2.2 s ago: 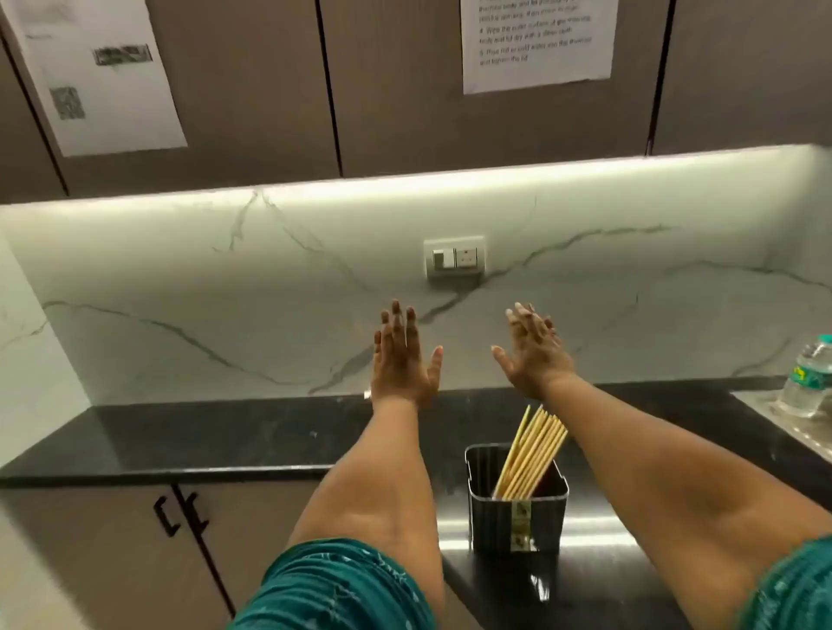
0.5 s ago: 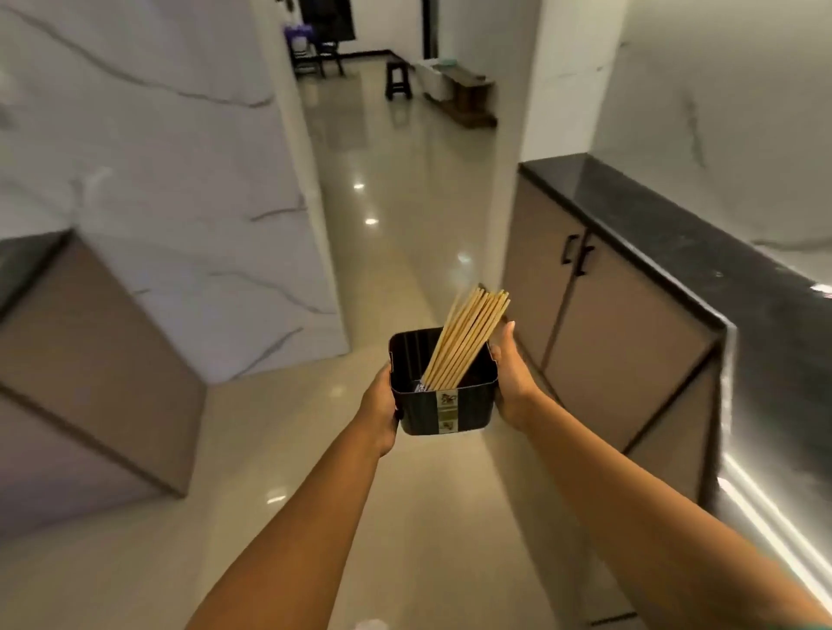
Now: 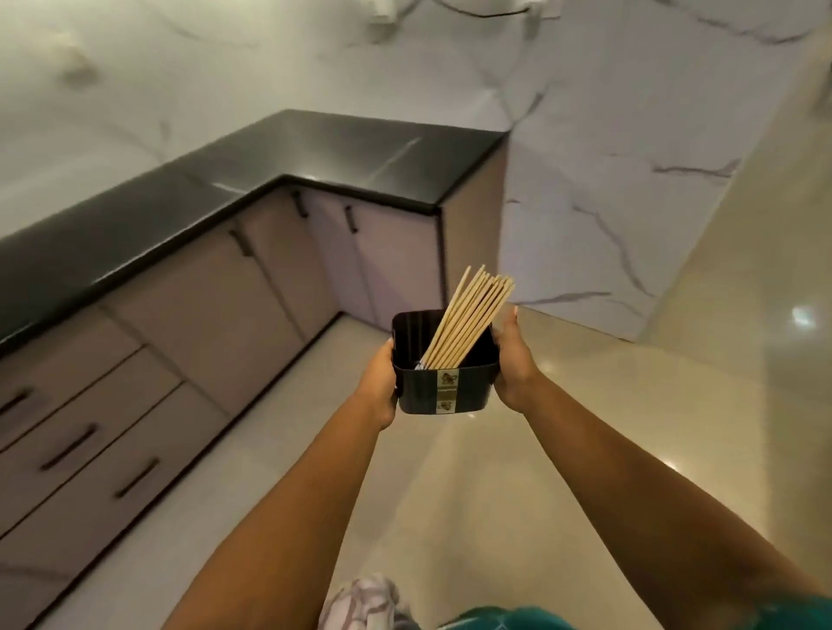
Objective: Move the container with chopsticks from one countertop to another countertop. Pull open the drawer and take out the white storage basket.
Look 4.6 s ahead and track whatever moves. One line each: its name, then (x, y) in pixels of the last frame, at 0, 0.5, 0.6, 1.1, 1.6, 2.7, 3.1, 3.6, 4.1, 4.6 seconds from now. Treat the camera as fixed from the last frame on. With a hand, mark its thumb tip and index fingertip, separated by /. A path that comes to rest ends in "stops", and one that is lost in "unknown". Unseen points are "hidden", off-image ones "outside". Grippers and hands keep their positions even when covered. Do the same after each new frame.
black plastic container: (446, 366) (169, 382) (118, 380) outside outside stops
kitchen drawer with black handle: (33, 387) (33, 387) (33, 387) (33, 387) (33, 387) (6, 421) (26, 423) (41, 450) (73, 470) (32, 472)
left hand: (398, 337)/(424, 343) (83, 382)/(120, 375) (35, 384)/(75, 375) outside outside outside outside (36, 513)/(44, 502) (69, 563)/(76, 549) outside
right hand: (508, 309)/(460, 325) (182, 300)/(152, 338) (134, 299)/(105, 337) outside outside (6, 412)/outside (36, 432)/(28, 429) (72, 486)/(75, 486) (114, 526)/(103, 525) outside

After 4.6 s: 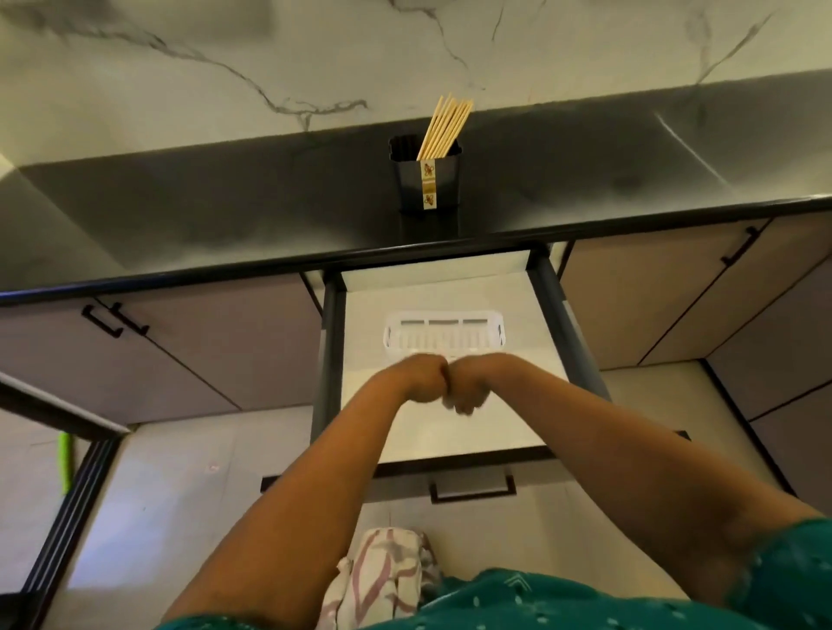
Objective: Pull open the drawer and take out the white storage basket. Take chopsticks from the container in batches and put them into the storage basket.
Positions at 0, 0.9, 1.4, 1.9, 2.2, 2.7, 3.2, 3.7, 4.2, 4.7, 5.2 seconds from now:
bunch of wooden chopsticks with blue ends: hidden hidden hidden hidden hidden (449, 134) (451, 36) (429, 163) (414, 237) (430, 313) (436, 352)
left hand: (438, 389)/(443, 384) (396, 354)/(385, 347) (394, 353)/(393, 352) (408, 227)/(393, 208) (417, 132)/(407, 113) (424, 137)/(413, 119) (429, 76)/(412, 61) (433, 163)/(440, 166) (433, 236)/(439, 237) (386, 312)/(392, 312) (387, 357)/(387, 357)
right hand: (447, 405)/(453, 411) (492, 333)/(500, 331) (491, 335)/(498, 333) (465, 204)/(467, 203) (448, 117)/(470, 126) (459, 119)/(463, 124) outside (459, 114)/(461, 127) (461, 239)/(474, 226) (472, 322)/(461, 313) (474, 345)/(458, 336)

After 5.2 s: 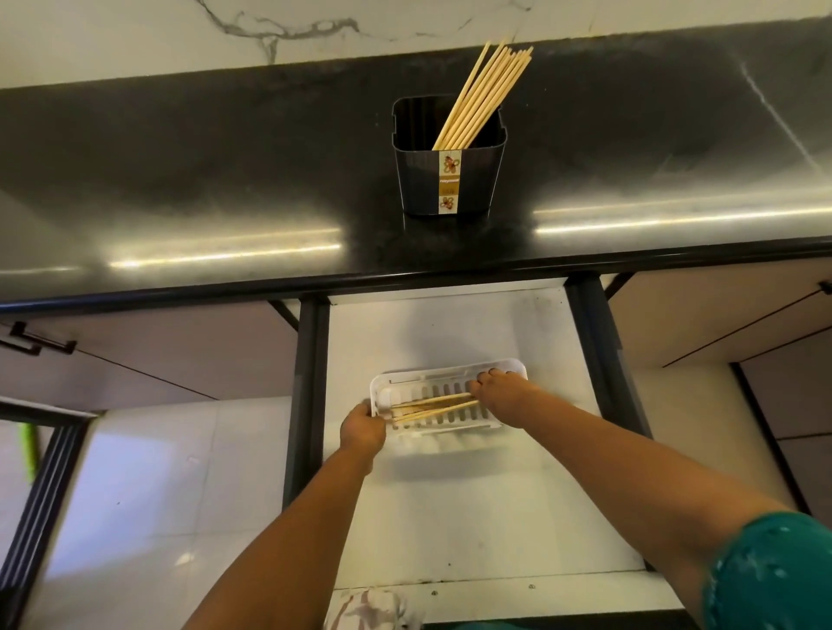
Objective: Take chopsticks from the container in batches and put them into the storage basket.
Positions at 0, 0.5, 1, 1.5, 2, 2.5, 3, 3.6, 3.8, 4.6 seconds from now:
bunch of wooden chopsticks with blue ends: hidden hidden hidden hidden hidden (491, 104) outside (462, 217) (411, 256) (385, 288)
left hand: (382, 413)/(381, 408) (380, 405)/(376, 407) (376, 401)/(373, 402) (426, 268)/(420, 252) (445, 91)/(439, 75) (433, 112)/(428, 96) (449, 42)/(434, 19) (479, 168)/(509, 176) (401, 216)/(423, 196) (407, 270)/(431, 255)
right hand: (494, 398)/(473, 380) (473, 405)/(459, 392) (469, 407)/(452, 393) (442, 261)/(436, 261) (497, 80)/(538, 93) (502, 58)/(514, 64) outside (473, 89)/(468, 104) (546, 254)/(510, 268) (547, 268)/(518, 270)

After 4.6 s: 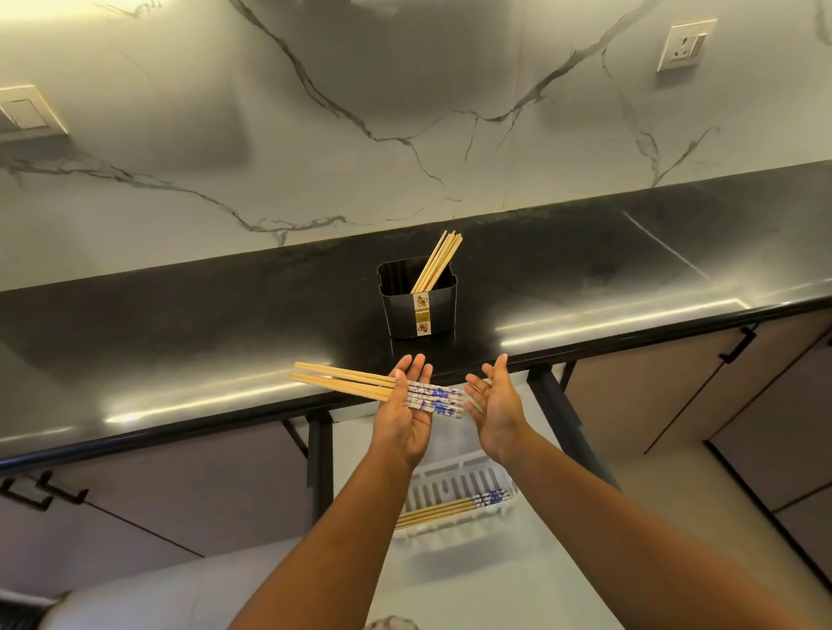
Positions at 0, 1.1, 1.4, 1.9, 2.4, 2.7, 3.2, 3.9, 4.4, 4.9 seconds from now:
bunch of wooden chopsticks with blue ends: (386, 390) (444, 450) (446, 479) (440, 488) (440, 480) (443, 479) (443, 479) hidden hidden hidden
left hand: (402, 373)/(417, 361) (391, 437)/(399, 437) (364, 490)/(363, 484) (390, 511)/(390, 497) (395, 503)/(385, 479) (439, 517)/(420, 494) (447, 509)/(424, 487) (434, 506)/(415, 489) (436, 509)/(414, 491) (434, 495)/(423, 480)
right hand: (497, 359)/(481, 366) (481, 457)/(475, 437) (490, 472)/(479, 456) (487, 476)/(474, 460) (480, 469)/(478, 466) (466, 500)/(470, 487) (458, 507)/(472, 471) (462, 518)/(468, 474) (461, 518)/(465, 473) (454, 482)/(460, 467)

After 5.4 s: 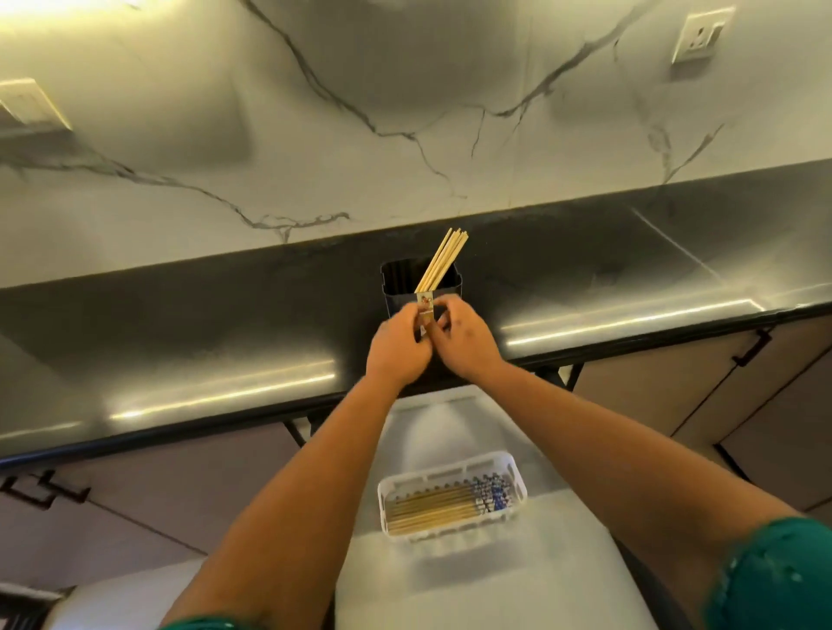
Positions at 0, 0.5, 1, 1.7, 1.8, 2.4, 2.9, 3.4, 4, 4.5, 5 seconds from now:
bunch of wooden chopsticks with blue ends: hidden (445, 261) (447, 262) (433, 302) (428, 355) (410, 446) (438, 494) (457, 478) (440, 491) (445, 486) hidden
left hand: (428, 333)/(431, 312) (428, 279)/(424, 266) (422, 285)/(422, 282) (435, 303)/(442, 295) (433, 344)/(442, 339) (416, 440)/(421, 437) (449, 488)/(454, 486) (361, 509)/(368, 509) (395, 507)/(393, 498) (445, 517)/(415, 489) (449, 514)/(419, 499)
right hand: (427, 322)/(433, 310) (452, 247)/(463, 253) (455, 237)/(457, 242) (391, 266)/(394, 268) (386, 317)/(383, 315) (481, 437)/(474, 452) (486, 520)/(476, 498) (498, 480)/(483, 465) (477, 490)/(466, 476) (477, 489)/(471, 477) (464, 493)/(472, 483)

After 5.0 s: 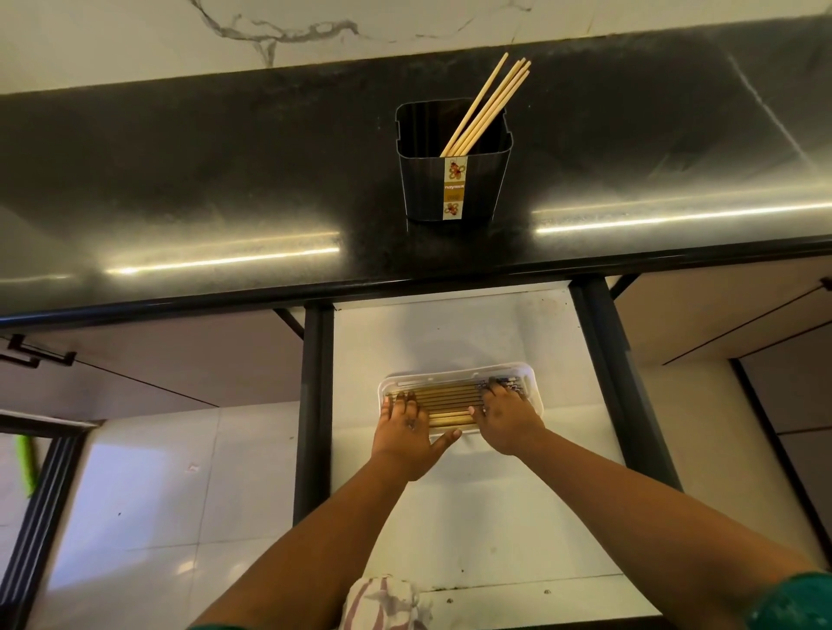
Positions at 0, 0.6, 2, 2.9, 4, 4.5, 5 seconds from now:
bunch of wooden chopsticks with blue ends: hidden hidden hidden (491, 116) (450, 221) (431, 389) (466, 387)
left hand: (455, 426)/(422, 402) (438, 443)/(423, 417) (439, 166)/(391, 93) (451, 138)/(424, 94) (446, 201)/(450, 198) (465, 383)/(466, 378) (394, 388)/(394, 386)
right hand: (472, 403)/(481, 390) (473, 415)/(481, 419) (494, 129)/(506, 125) (517, 62)/(521, 71) (564, 199)/(539, 224) (497, 406)/(495, 361) (496, 398)/(483, 370)

